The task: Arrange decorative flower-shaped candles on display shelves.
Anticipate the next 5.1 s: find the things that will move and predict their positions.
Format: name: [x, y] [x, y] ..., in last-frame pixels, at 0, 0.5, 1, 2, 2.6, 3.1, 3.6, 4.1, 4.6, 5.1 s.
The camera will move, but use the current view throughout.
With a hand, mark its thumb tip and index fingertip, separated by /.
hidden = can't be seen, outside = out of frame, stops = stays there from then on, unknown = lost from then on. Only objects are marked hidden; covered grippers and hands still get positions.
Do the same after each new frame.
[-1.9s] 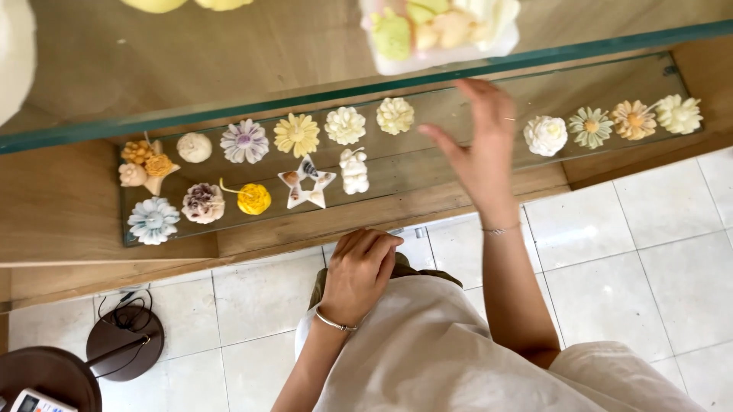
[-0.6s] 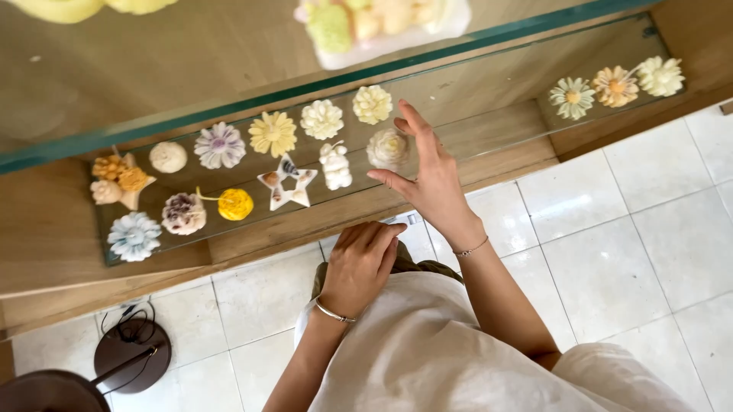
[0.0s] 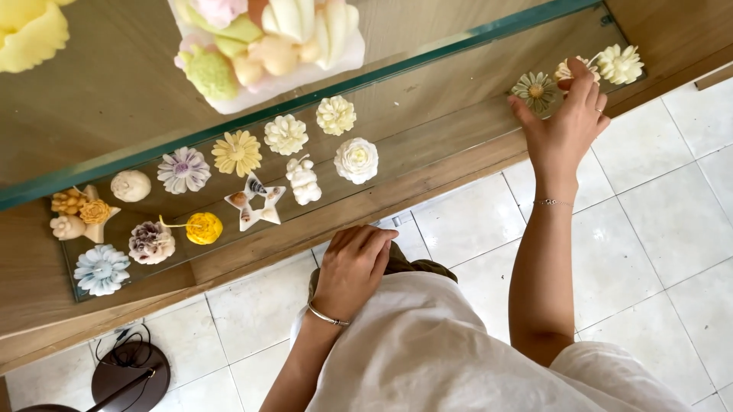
green daisy candle: [535, 92] [442, 97] [387, 101] stops
orange daisy candle: [575, 72] [575, 72] [575, 72] [575, 75] [410, 142] stops
cream flower candle: [620, 64] [620, 64] [620, 64] [620, 64] [620, 64] [620, 64] [620, 62] [490, 70] [440, 82] [440, 76]
left hand: [387, 244]/[391, 236] [376, 250]/[380, 243] [364, 261]/[366, 255] [414, 241]/[416, 235] [392, 249]/[394, 244] [400, 250]/[402, 244] [436, 239]/[439, 234] [424, 240]/[425, 235] [381, 255]/[384, 247] [375, 280]/[372, 278]
right hand: [511, 108]/[572, 62] [429, 108]/[473, 67] [374, 117]/[406, 63] [552, 88]/[618, 54] [395, 165]/[435, 117] [436, 148]/[491, 99] [588, 79]/[666, 38] [472, 81]/[526, 35] [419, 95]/[456, 60] [491, 185]/[500, 185]

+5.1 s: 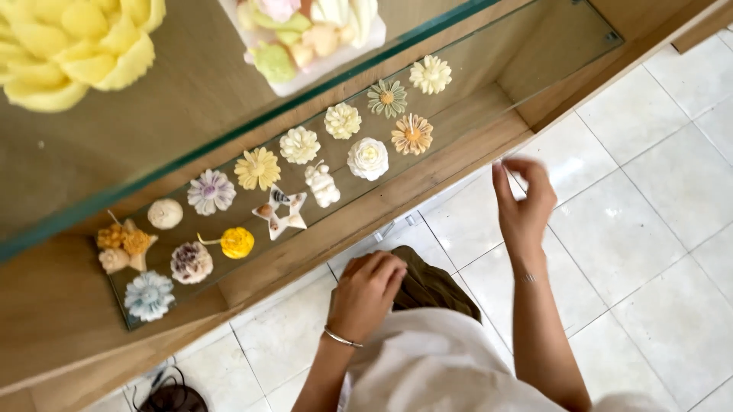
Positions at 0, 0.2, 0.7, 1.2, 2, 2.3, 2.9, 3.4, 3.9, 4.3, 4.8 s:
left hand: [402, 271]/[399, 270] [423, 276]/[415, 275] [573, 244]/[580, 230] outside outside outside outside outside outside outside outside
right hand: [497, 164]/[505, 163] [502, 227]/[503, 238] [629, 257]/[639, 237] outside outside outside outside outside outside outside outside

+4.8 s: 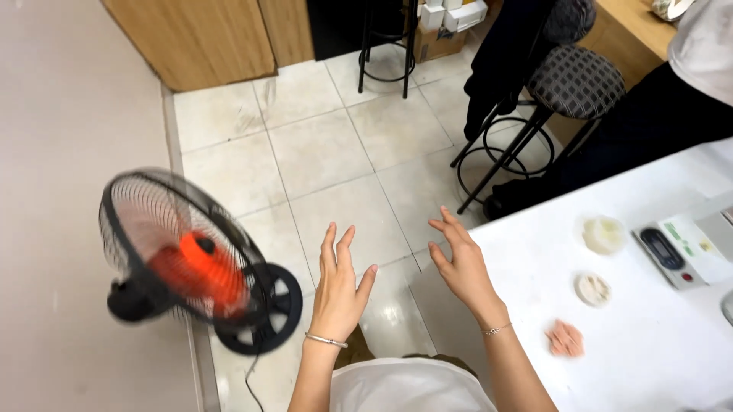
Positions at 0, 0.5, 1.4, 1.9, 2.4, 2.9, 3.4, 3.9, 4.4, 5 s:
left hand: [375, 268]/[350, 228] [370, 102]/[350, 69] outside outside outside outside outside outside outside outside
right hand: [431, 246]/[431, 224] [424, 105]/[428, 89] outside outside outside outside outside outside outside outside

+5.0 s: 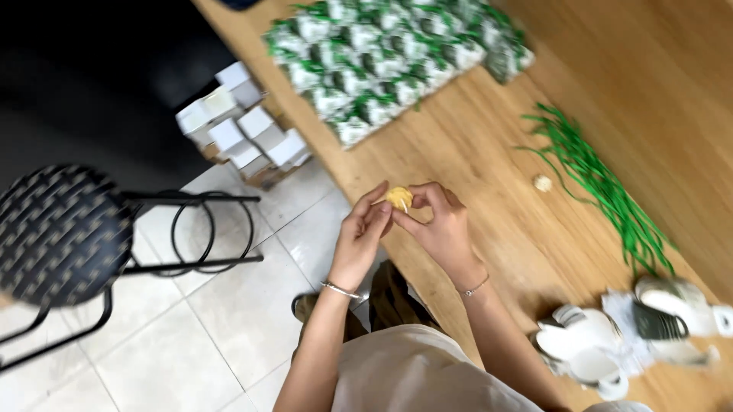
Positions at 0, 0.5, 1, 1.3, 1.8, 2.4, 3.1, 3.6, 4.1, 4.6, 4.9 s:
small yellow flower candle: [399, 198] [147, 331] outside outside outside outside outside outside outside outside outside
left hand: [385, 208]/[386, 186] [158, 323]/[163, 305] outside outside outside outside outside outside outside outside outside
right hand: [396, 210]/[412, 192] [150, 354]/[117, 333] outside outside outside outside outside outside outside outside outside

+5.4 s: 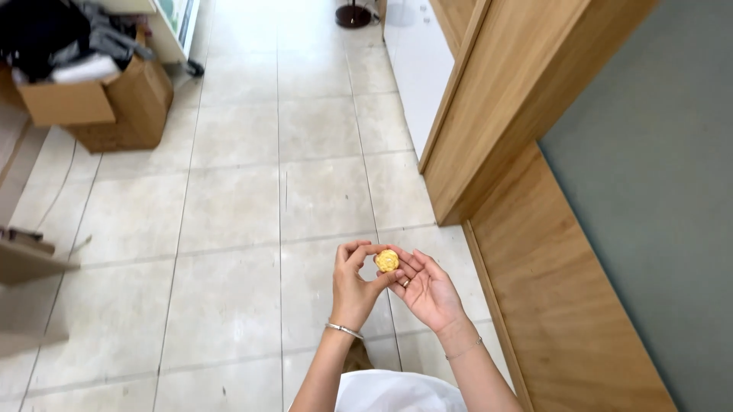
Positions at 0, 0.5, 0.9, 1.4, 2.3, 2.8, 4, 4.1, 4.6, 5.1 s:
small yellow flower candle: [387, 261] [378, 115] [386, 26] outside outside outside outside outside hidden hidden
left hand: [398, 272]/[383, 249] [382, 116]/[376, 95] [393, 21]/[386, 7] outside outside outside outside outside outside [336, 34]/[340, 46]
right hand: [418, 250]/[391, 247] [398, 114]/[383, 108] [406, 22]/[395, 21] outside outside outside outside outside outside [323, 43]/[317, 55]

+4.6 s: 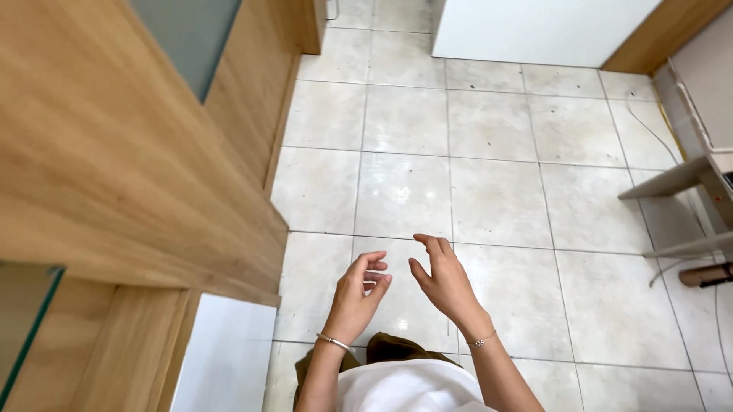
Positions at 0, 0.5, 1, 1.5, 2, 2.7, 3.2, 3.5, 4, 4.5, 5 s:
left hand: [389, 277]/[384, 256] [414, 165]/[410, 149] [399, 26]/[396, 14] outside outside outside outside outside outside outside outside
right hand: [410, 261]/[416, 237] [432, 164]/[440, 148] [428, 28]/[436, 20] outside outside outside outside outside outside outside outside

